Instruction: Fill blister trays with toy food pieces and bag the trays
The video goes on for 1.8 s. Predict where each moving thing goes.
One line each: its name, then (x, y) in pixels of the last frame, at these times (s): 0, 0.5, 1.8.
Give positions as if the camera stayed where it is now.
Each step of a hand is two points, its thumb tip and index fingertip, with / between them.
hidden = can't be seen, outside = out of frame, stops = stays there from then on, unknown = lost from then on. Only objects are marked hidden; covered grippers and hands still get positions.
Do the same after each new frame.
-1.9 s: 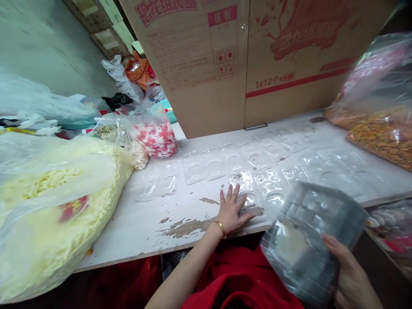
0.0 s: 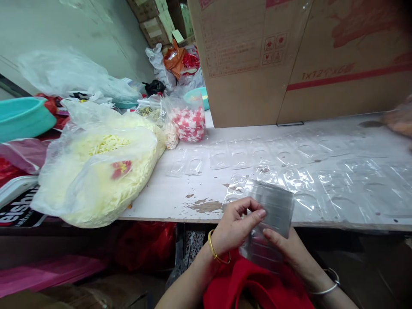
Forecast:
stack of clear blister trays: (268, 223) (266, 227) (233, 228)
clear blister tray: hidden (213, 207) (202, 194)
left hand: (266, 214)/(263, 219) (202, 186)/(202, 191) (220, 202)/(218, 213)
right hand: (264, 227)/(263, 207) (278, 214)/(269, 214) (235, 218)/(233, 207)

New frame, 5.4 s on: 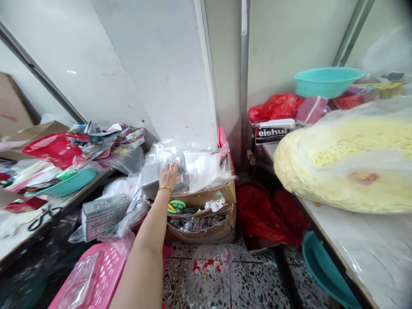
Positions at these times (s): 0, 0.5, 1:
left hand: (178, 176)/(178, 166) (180, 182)/(178, 177) (275, 230)/(279, 216)

